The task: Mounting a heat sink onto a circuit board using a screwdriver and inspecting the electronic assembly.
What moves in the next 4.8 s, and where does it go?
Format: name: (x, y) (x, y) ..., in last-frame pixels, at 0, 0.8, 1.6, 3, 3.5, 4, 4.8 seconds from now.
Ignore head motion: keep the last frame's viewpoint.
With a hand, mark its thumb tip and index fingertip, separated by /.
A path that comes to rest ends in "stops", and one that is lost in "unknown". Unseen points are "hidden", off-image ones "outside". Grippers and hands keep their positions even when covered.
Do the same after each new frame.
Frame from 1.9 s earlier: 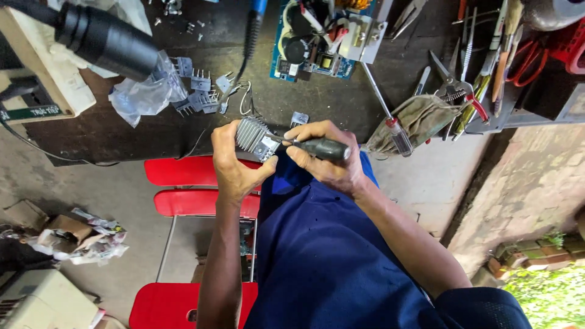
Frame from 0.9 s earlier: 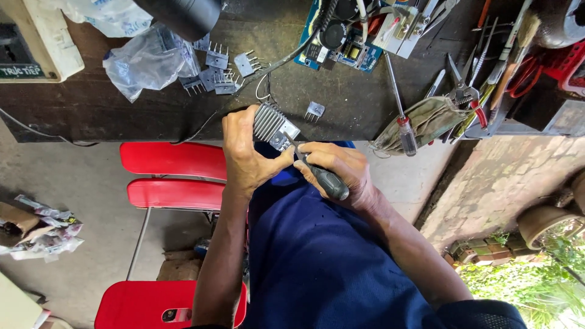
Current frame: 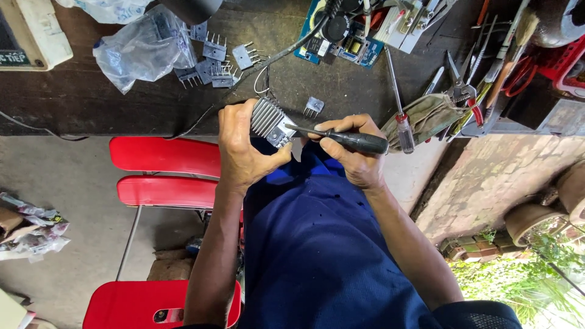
finned aluminium heat sink: (271, 122) (271, 120) (271, 121) (290, 120) (289, 119) (286, 122) (286, 122)
black-handled flat screwdriver: (346, 140) (350, 130) (352, 133) (338, 156) (337, 154) (356, 134) (347, 125)
left hand: (291, 143)/(257, 99) (290, 142)/(259, 98) (288, 143)/(258, 99) (323, 128)/(271, 113) (324, 129)/(272, 114) (321, 137)/(270, 113) (319, 137)/(269, 110)
right hand: (314, 138)/(334, 131) (325, 129)/(342, 120) (325, 132)/(343, 125) (309, 136)/(321, 135) (308, 135)/(321, 133) (328, 127)/(348, 128) (325, 124)/(341, 116)

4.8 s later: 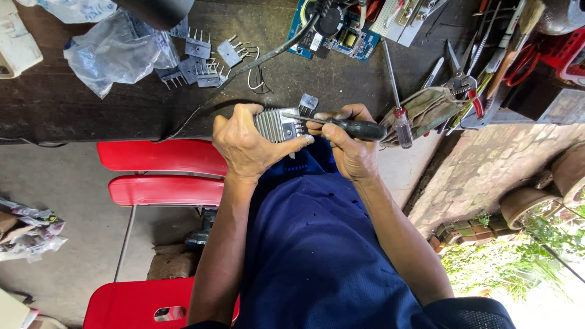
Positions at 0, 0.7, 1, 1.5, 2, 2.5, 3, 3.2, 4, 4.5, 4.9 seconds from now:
black-handled flat screwdriver: (343, 126) (345, 125) (348, 125) (346, 127) (348, 127) (356, 138) (339, 141) (340, 145) (334, 161) (324, 163) (326, 163)
right hand: (319, 126)/(336, 117) (320, 126)/(336, 116) (323, 124)/(339, 116) (322, 128)/(339, 119) (319, 130)/(337, 120) (323, 132)/(342, 126) (307, 136)/(323, 128) (308, 135)/(325, 131) (307, 142)/(320, 145) (302, 148)/(306, 147) (301, 149)/(306, 147)

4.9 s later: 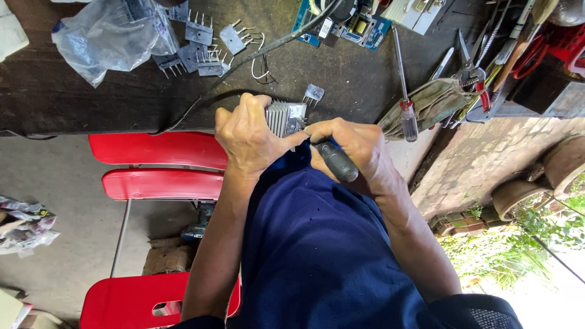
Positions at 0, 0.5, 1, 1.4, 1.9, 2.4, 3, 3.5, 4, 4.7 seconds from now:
black-handled flat screwdriver: (333, 157) (337, 156) (362, 126) (362, 114) (361, 117) (357, 115) (355, 121) (355, 122) (360, 142) (362, 132)
right hand: (307, 142)/(312, 140) (312, 141)/(319, 141) (332, 126)/(351, 118) (336, 117)/(352, 106) (336, 120)/(352, 108) (331, 117)/(348, 106) (325, 124)/(345, 111) (323, 123)/(343, 111) (327, 132)/(351, 126) (332, 124)/(353, 122)

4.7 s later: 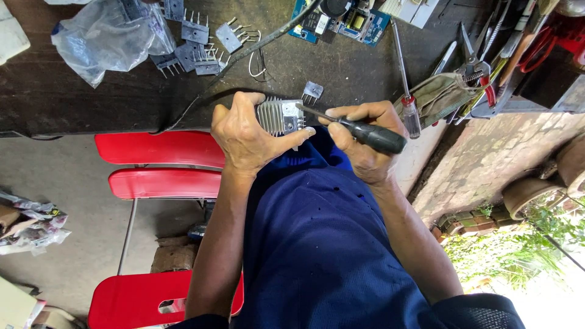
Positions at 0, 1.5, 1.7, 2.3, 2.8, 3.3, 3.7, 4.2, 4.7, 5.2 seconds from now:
black-handled flat screwdriver: (360, 131) (358, 118) (391, 121) (410, 119) (425, 128) (428, 132) (417, 135) (373, 155) (374, 157) (378, 160)
small black rectifier with pins: hidden hidden hidden hidden hidden hidden (291, 157) (304, 155) (297, 154) (302, 156)
left hand: (314, 130)/(262, 102) (314, 133)/(263, 101) (316, 129)/(260, 99) (249, 125)/(247, 110) outside (213, 48)/(197, 10) (283, 160)/(283, 140) (300, 161)/(298, 140) (293, 160)/(292, 139) (299, 165)/(297, 142)
right hand: (330, 123)/(351, 120) (333, 120)/(353, 108) (362, 119)/(382, 109) (397, 117)/(406, 110) (417, 123)/(425, 116) (419, 126)/(424, 122) (409, 132)/(411, 128) (367, 154)/(367, 147) (363, 157)/(367, 150) (366, 160)/(371, 153)

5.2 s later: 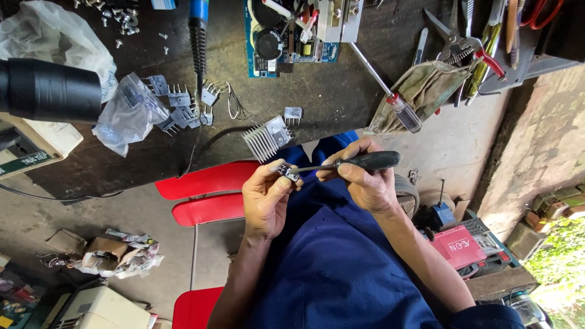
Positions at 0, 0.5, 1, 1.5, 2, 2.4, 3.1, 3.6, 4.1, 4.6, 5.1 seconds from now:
black-handled flat screwdriver: (353, 164) (357, 171) (362, 168) (384, 146) (326, 119) (299, 119) (287, 123) (295, 112) (295, 109) (294, 110) (299, 108)
small black rectifier with pins: (289, 172) (287, 174) (282, 176) (268, 164) (275, 126) (270, 122) stops
left hand: (287, 180)/(282, 160) (285, 180)/(278, 159) (278, 182)/(276, 171) (274, 167)/(268, 159) (272, 135)/(273, 119) (270, 136)/(266, 129) (268, 137)/(260, 144) (269, 152)/(249, 137) (267, 150)/(263, 140) stops
right hand: (338, 166)/(346, 157) (331, 175)/(344, 166) (339, 168)/(353, 162) (371, 144)/(378, 140) (313, 126)/(316, 136) (282, 126)/(294, 138) (277, 125)/(289, 137) (275, 122)/(285, 129) (274, 120)/(278, 119) (273, 120)/(276, 118) (282, 119)/(281, 117)

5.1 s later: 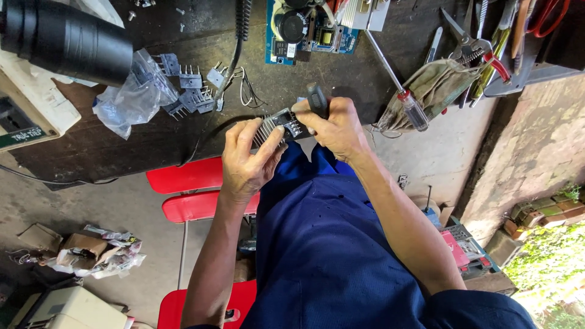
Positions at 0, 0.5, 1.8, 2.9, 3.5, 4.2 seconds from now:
black-handled flat screwdriver: (317, 101) (318, 102) (365, 91) (370, 94) stops
screwdriver with clear and red handle: (401, 91) (401, 91) (401, 91) (449, 61) (397, 161) (379, 165)
left hand: (284, 144)/(281, 129) (285, 142)/(280, 126) (173, 88)/(168, 78) (159, 13)/outside (279, 169)/(279, 167) (291, 172)/(283, 160)
right hand: (297, 112)/(297, 111) (294, 109)/(298, 107) (351, 96)/(375, 83) (453, 72)/(442, 82) (384, 155)/(384, 158) (358, 161)/(363, 166)

